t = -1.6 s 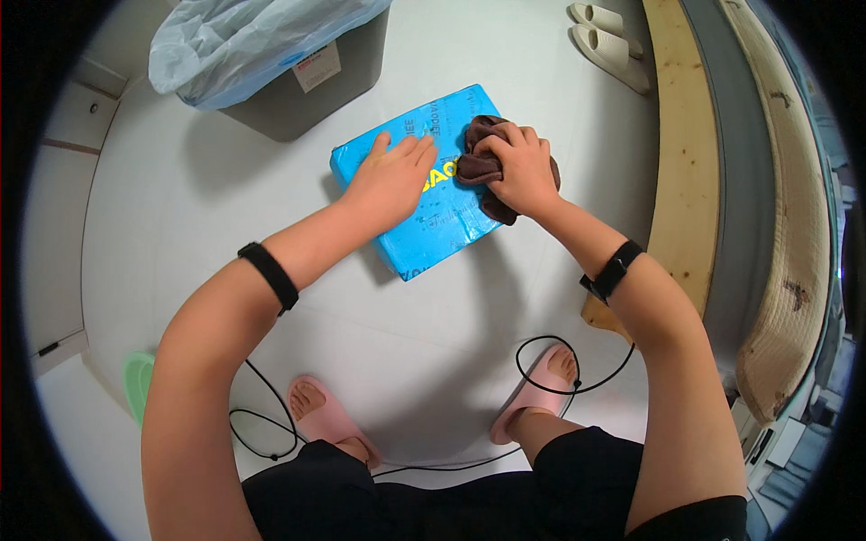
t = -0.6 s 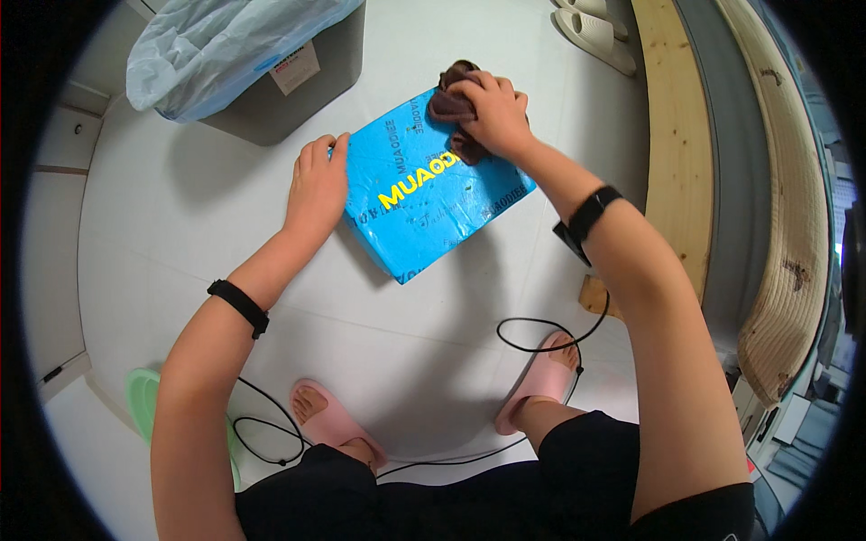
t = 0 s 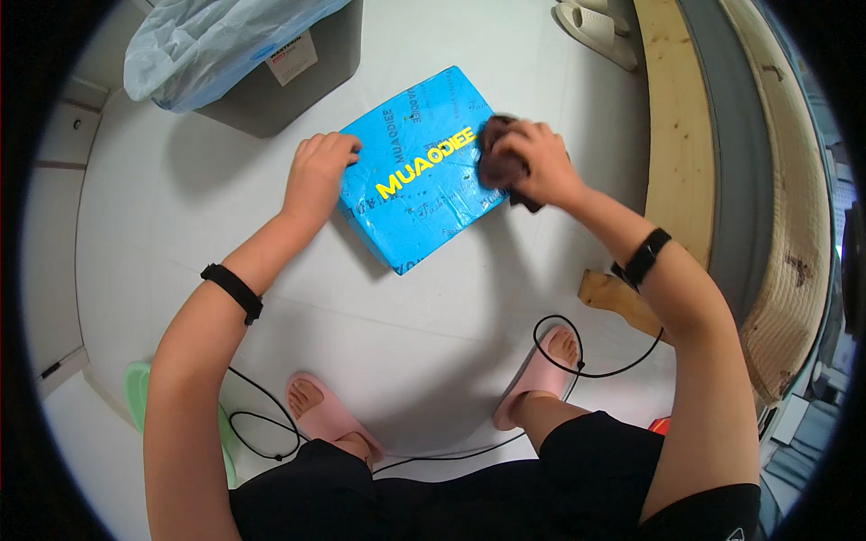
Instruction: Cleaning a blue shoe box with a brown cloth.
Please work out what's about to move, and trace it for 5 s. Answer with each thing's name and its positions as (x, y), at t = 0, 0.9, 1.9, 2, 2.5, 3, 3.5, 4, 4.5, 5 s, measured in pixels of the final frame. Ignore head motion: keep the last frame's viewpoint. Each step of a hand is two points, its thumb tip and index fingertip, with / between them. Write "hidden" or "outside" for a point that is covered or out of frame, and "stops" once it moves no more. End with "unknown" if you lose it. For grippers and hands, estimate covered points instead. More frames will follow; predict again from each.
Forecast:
blue shoe box: (424, 168) (411, 171) (416, 167) (416, 169) (415, 198) (416, 184) (403, 190) (391, 201) (395, 184) (395, 181)
brown cloth: (506, 160) (422, 101) (391, 184) (383, 226) (393, 164) (313, 213) (357, 144) (325, 214) (364, 125) (342, 213)
left hand: (356, 164)/(357, 149) (405, 262)/(411, 212) (345, 188)/(336, 168) (331, 163)/(326, 146) (357, 127)/(393, 126) (316, 215)/(323, 155) (422, 137)/(420, 120) (336, 230)/(348, 200) (377, 118)/(376, 94) (372, 191)/(366, 173)
right hand: (508, 177)/(494, 155) (416, 108)/(407, 81) (365, 198)/(354, 181) (368, 250)/(352, 238) (391, 159)/(375, 130) (425, 139)/(413, 102) (434, 155)/(436, 111) (390, 169)/(371, 142) (435, 115)/(449, 86) (445, 115)/(449, 86)

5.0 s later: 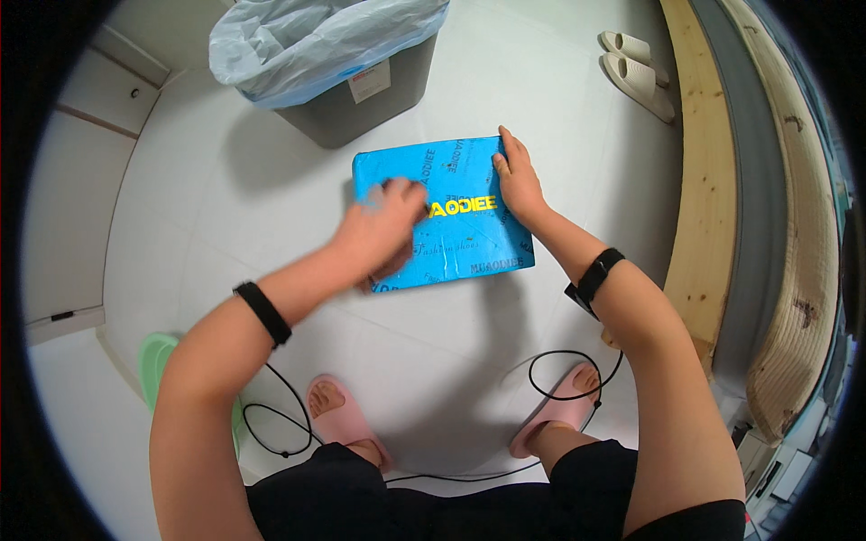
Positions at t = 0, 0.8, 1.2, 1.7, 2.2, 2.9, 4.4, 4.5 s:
blue shoe box: (444, 211) (432, 196) (440, 208) stops
brown cloth: (395, 233) (423, 258) (374, 188) (472, 182) (500, 233) (493, 169) stops
left hand: (426, 217)/(422, 200) (432, 230)/(417, 195) (351, 203)/(335, 176) (372, 212)/(355, 192) (364, 210)/(350, 188) (424, 265)/(435, 234) (436, 288)/(452, 257) (438, 287)/(453, 256)
right hand: (497, 156)/(502, 129) (436, 231)/(428, 177) (377, 221)/(356, 197) (483, 197)/(464, 180) (506, 250)/(488, 232) (510, 184)/(492, 163) (508, 197)/(490, 166) (509, 195)/(490, 163)

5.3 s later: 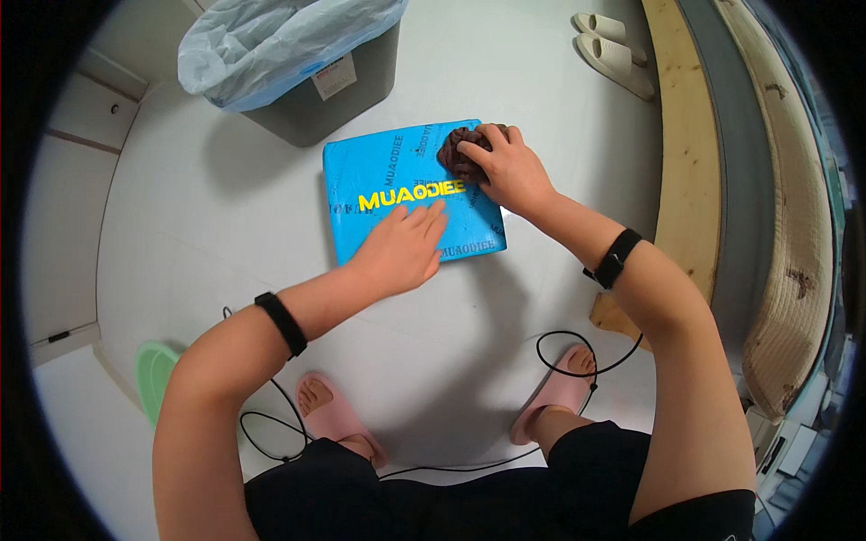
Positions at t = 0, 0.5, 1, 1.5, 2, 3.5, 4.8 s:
blue shoe box: (413, 196) (413, 196) (413, 196) (413, 196) (413, 196) (432, 202) (417, 198)
brown cloth: (467, 153) (463, 149) (465, 152) (464, 148) (466, 152) (375, 164) (377, 241)
left hand: (430, 257)/(438, 218) (429, 246)/(435, 211) (431, 256)/(438, 221) (432, 237)/(439, 206) (369, 247)/(368, 238) (350, 154)/(344, 133) (339, 163)/(330, 137)
right hand: (486, 172)/(462, 145) (481, 173)/(460, 143) (485, 173)/(462, 144) (481, 172)/(461, 141) (487, 176)/(463, 144) (375, 183)/(355, 159) (391, 260)/(366, 249)

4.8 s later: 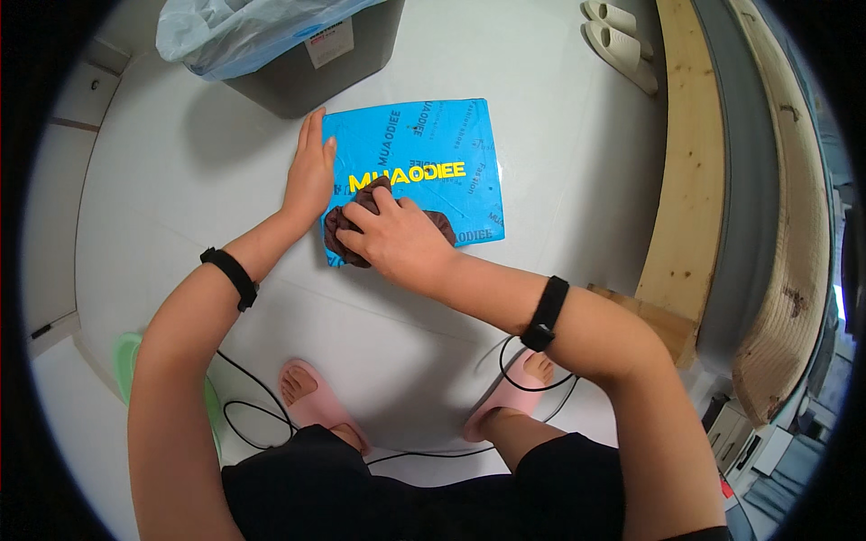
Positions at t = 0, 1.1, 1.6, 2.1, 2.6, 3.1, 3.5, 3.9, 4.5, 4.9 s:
brown cloth: (368, 225) (421, 183) (440, 145) (488, 113) (466, 112) (491, 151) (411, 189) (488, 121) (461, 110) (472, 161)
right hand: (382, 245)/(356, 232) (428, 201)/(400, 186) (444, 165)/(418, 150) (486, 132)/(462, 116) (470, 132)/(443, 108) (501, 166)/(472, 151) (422, 210)/(390, 190) (504, 137)/(474, 116) (465, 134)/(450, 118) (476, 184)/(446, 164)

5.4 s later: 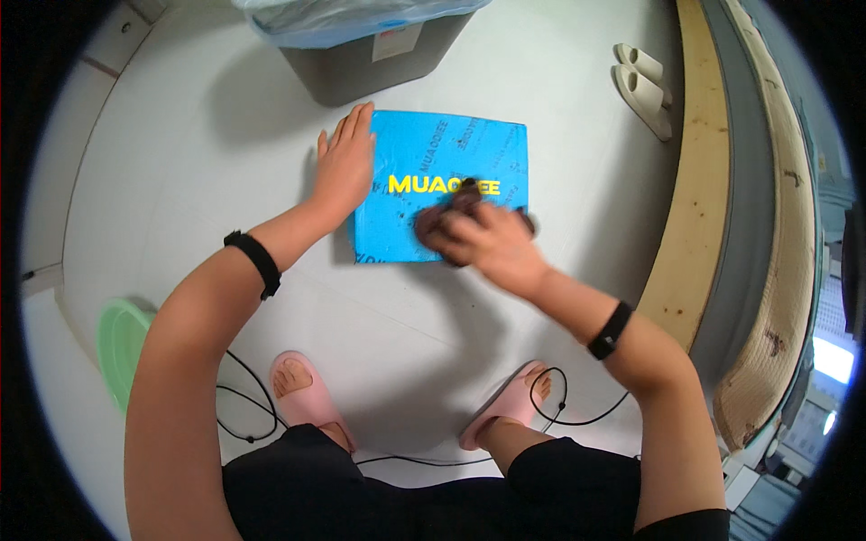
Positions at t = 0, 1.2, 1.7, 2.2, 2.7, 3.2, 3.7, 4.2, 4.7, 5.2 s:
brown cloth: (455, 225) (425, 127) (511, 146) (505, 148) (504, 146) (496, 129) (498, 130) (496, 128) (498, 131) (405, 172)
left hand: (367, 140)/(365, 108) (361, 113)/(370, 108) (369, 158)/(388, 131) (365, 162)/(386, 141) (303, 160)/(320, 135) (414, 187)/(428, 170) (418, 175)/(434, 161) (417, 171)/(441, 150) (385, 156)/(395, 141) (355, 130)/(348, 109)
right hand: (460, 245)/(433, 231) (430, 143)/(408, 126) (517, 164)/(499, 135) (514, 165)/(495, 136) (508, 163)/(493, 138) (499, 141)/(482, 117) (497, 145)/(488, 120) (497, 146)/(486, 119) (495, 146)/(485, 123) (402, 193)/(376, 173)

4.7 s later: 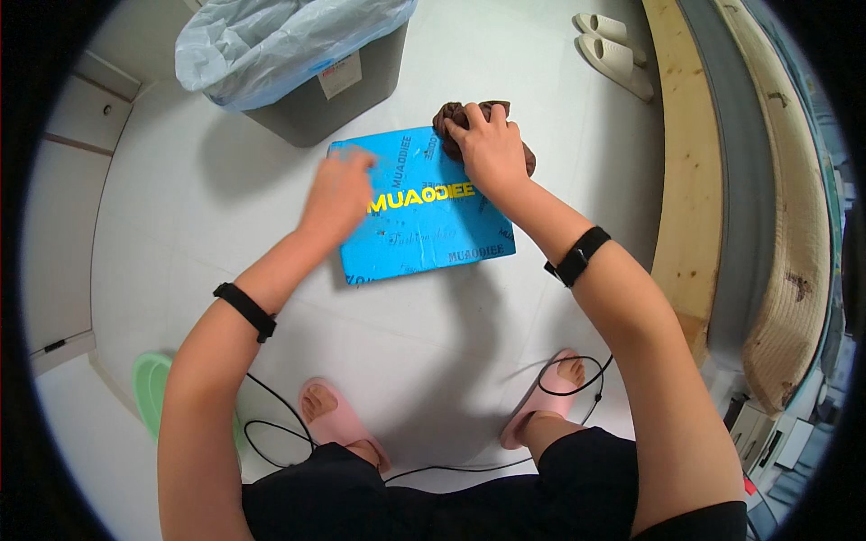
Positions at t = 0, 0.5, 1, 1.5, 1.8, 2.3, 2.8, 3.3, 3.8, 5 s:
blue shoe box: (421, 200) (419, 197) (414, 203) (421, 201) (417, 198) (418, 200) (445, 167) stops
brown cloth: (464, 131) (381, 192) (413, 148) (458, 182) (401, 224) (487, 234) (392, 192) (426, 211) (470, 232) (464, 228)
left hand: (361, 181)/(368, 165) (330, 163)/(320, 146) (342, 185)/(336, 179) (339, 185)/(335, 183) (339, 184)/(337, 182) (341, 184)/(334, 179) (372, 124)/(374, 124) (377, 120)/(384, 122) (379, 127)/(372, 118) (416, 208)/(404, 194)
right hand: (464, 146)/(450, 127) (382, 212)/(355, 199) (388, 165)/(387, 151) (463, 202)/(442, 184) (407, 239)/(386, 229) (501, 248)/(474, 225) (414, 210)/(378, 205) (429, 236)/(409, 231) (481, 248)/(460, 243) (476, 222)/(448, 197)

